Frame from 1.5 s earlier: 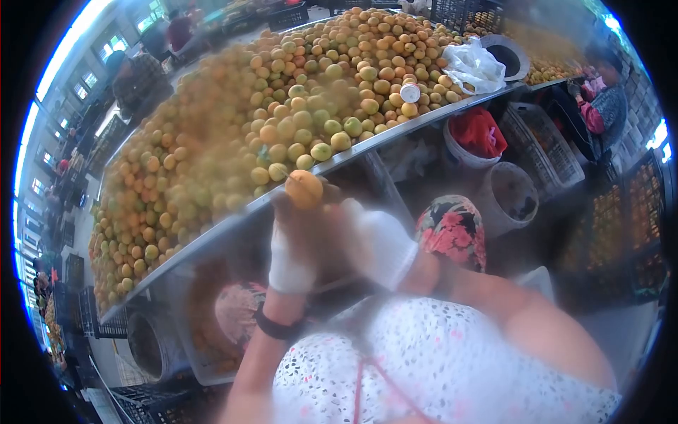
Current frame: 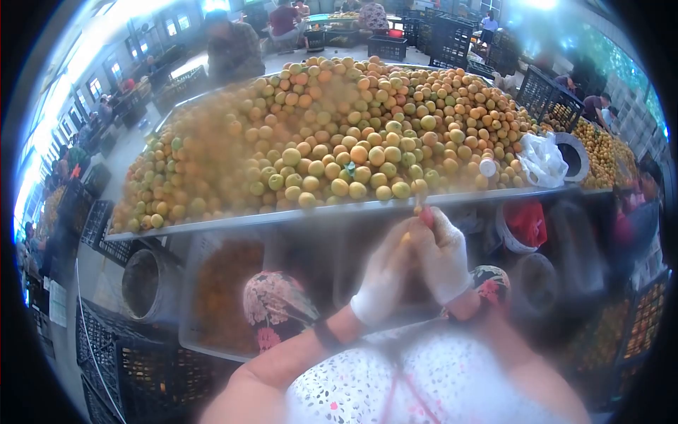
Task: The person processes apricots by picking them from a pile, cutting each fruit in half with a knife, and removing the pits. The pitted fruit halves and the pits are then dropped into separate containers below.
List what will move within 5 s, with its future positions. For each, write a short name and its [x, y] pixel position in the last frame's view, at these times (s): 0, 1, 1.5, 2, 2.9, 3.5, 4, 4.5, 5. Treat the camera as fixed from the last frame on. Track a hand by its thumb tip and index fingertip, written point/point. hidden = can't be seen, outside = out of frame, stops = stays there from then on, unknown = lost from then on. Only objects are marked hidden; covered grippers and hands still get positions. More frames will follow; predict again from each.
red-handled curved pitting knife: [423, 209] [442, 204] [402, 215] [398, 248] [385, 235] [383, 231] [353, 234] [355, 260] [375, 269]
orange apricot: [408, 235] [427, 236] [395, 242] [404, 279] hidden hidden hidden hidden hidden
yellow-orange apricot: hidden hidden hidden hidden hidden [231, 166] [240, 251] [232, 268] [257, 270]
left hand: [412, 244]/[416, 219] [428, 250]/[428, 237] [393, 236]/[402, 240] [399, 265]/[403, 271] [227, 190]/[223, 184] [234, 167]/[229, 164] [240, 251]/[239, 233] [232, 279]/[225, 248] [260, 283]/[252, 244]
right hand: [414, 225]/[412, 220] [442, 212]/[427, 228] [409, 236]/[417, 229] [411, 273]/[408, 251] [397, 252]/[393, 240] [386, 241]/[379, 234] [358, 242]/[348, 228] [361, 260]/[349, 256] [382, 287]/[376, 284]

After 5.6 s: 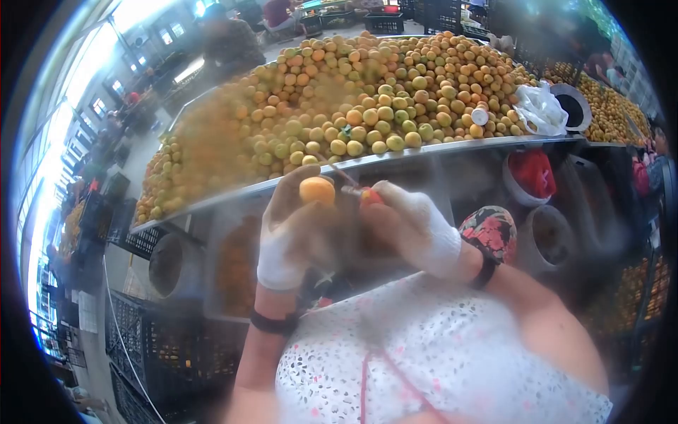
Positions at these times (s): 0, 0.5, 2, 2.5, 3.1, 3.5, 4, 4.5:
red-handled curved pitting knife: [359, 191] [346, 206] [368, 189] [356, 170] [365, 202] [375, 196] [372, 182] [369, 186]
yellow-orange apricot: [317, 193] [325, 205] [344, 191] [329, 179] [335, 182] [343, 176] [353, 163] [355, 170]
left hand: [317, 203]/[318, 171] [324, 207]/[331, 180] [349, 206]/[345, 175] [336, 192]/[339, 163] [334, 188]/[337, 161] [345, 180]/[346, 156] [329, 156]/[367, 162] [332, 164]/[365, 171]
right hand: [372, 210]/[371, 212] [349, 219]/[349, 216] [366, 212]/[370, 216] [369, 172]/[370, 212] [373, 220]/[372, 225] [379, 217]/[383, 217] [373, 200]/[380, 196] [374, 203]/[381, 205]

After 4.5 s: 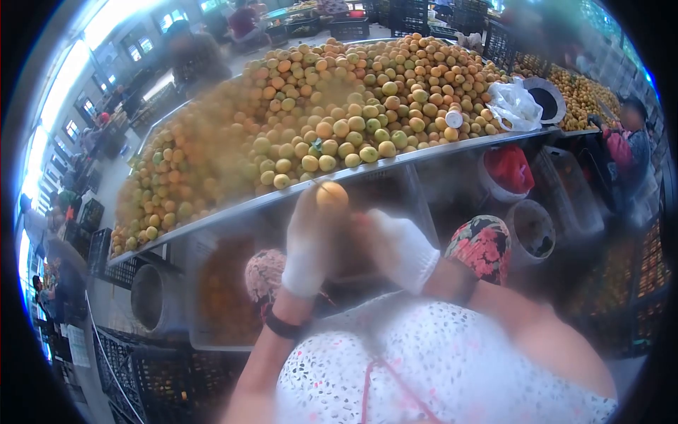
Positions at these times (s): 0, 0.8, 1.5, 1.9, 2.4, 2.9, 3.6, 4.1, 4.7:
red-handled curved pitting knife: [347, 212] [343, 215] [351, 216] [349, 216] [347, 218] [405, 185] [390, 166] [401, 157] [380, 176]
yellow-orange apricot: [332, 197] [335, 200] [325, 201] [327, 203] [333, 205] [379, 210] [377, 195] [341, 192] [367, 198]
left hand: [306, 194]/[343, 197] [306, 195]/[344, 198] [316, 198]/[332, 194] [321, 196]/[336, 199] [305, 198]/[339, 201] [371, 219]/[371, 199] [371, 200]/[370, 174] [319, 182]/[353, 174] [354, 208]/[361, 212]
right hand: [355, 231]/[363, 230] [353, 237]/[360, 230] [356, 236]/[365, 237] [354, 236]/[364, 236] [354, 238]/[367, 236] [398, 209]/[407, 203] [385, 185]/[385, 189] [388, 176]/[384, 176] [365, 197]/[362, 191]

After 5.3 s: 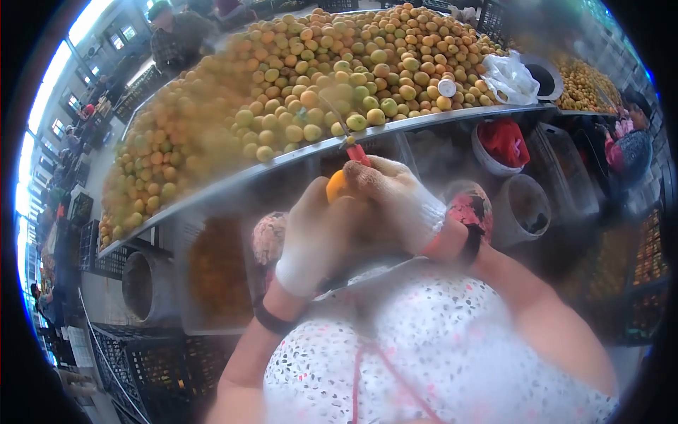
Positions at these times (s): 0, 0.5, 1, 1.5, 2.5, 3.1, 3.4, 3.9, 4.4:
red-handled curved pitting knife: [353, 146] [357, 141] [444, 129] [443, 171] [427, 153] [412, 158] [410, 162] [407, 166] [432, 156]
yellow-orange apricot: [341, 188] [333, 182] [337, 185] [340, 186] [352, 185] [349, 172] [354, 176] [341, 180] [312, 169]
left hand: [356, 206]/[350, 182] [328, 180]/[338, 169] [338, 189]/[345, 168] [345, 195]/[352, 173] [359, 192]/[369, 161] [359, 184]/[360, 154] [352, 189]/[354, 156] [343, 189]/[344, 150] [301, 189]/[308, 136]
right hand: [353, 165]/[344, 180] [356, 160]/[354, 158] [394, 137]/[388, 136] [376, 169]/[374, 181] [401, 134]/[403, 161] [397, 138]/[400, 154] [395, 139]/[399, 157] [392, 139]/[394, 158] [428, 129]/[433, 148]

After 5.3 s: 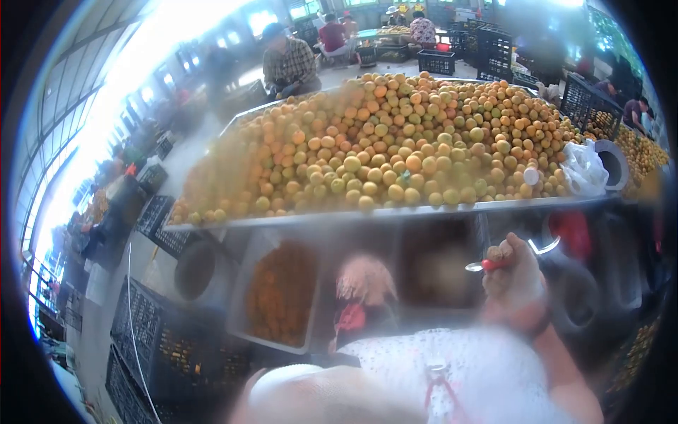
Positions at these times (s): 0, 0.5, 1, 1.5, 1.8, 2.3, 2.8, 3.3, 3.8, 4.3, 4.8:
red-handled curved pitting knife: [509, 258] [504, 258] [501, 257] [492, 257] [486, 250] [511, 215] [535, 205] [511, 198] stops
yellow-orange apricot: hidden hidden [269, 247] [272, 255] [259, 261] hidden hidden hidden hidden hidden hidden
left hand: [504, 260]/[500, 292] outside [261, 265]/[267, 230] [268, 242]/[272, 247] [260, 254]/[261, 258] [233, 191]/[231, 191] [298, 146]/[290, 137] [317, 127]/[309, 117] [346, 121]/[330, 113] [348, 114]/[348, 118] [351, 116]/[344, 121]
right hand: [512, 233]/[511, 254] [509, 236]/[507, 253] [506, 234]/[506, 251] [496, 233]/[498, 249] [488, 226]/[489, 242] [512, 197]/[509, 209] [526, 207]/[526, 202] [510, 196]/[510, 191] [506, 193]/[506, 187] [507, 192]/[508, 193] [508, 197]/[509, 192]

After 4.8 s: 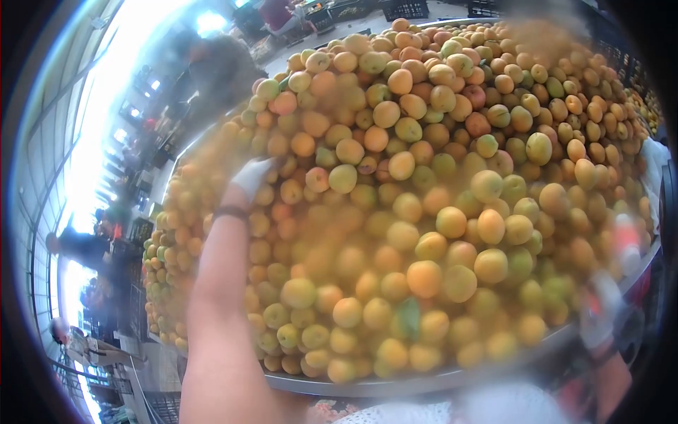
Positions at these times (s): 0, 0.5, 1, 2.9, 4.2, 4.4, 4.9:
left hand: [282, 158]/[279, 162] [273, 170]/[275, 161] [265, 162]/[274, 151] [312, 109]/[305, 100] [332, 105]/[339, 100] [343, 129]/[352, 107] [393, 165]/[385, 143]

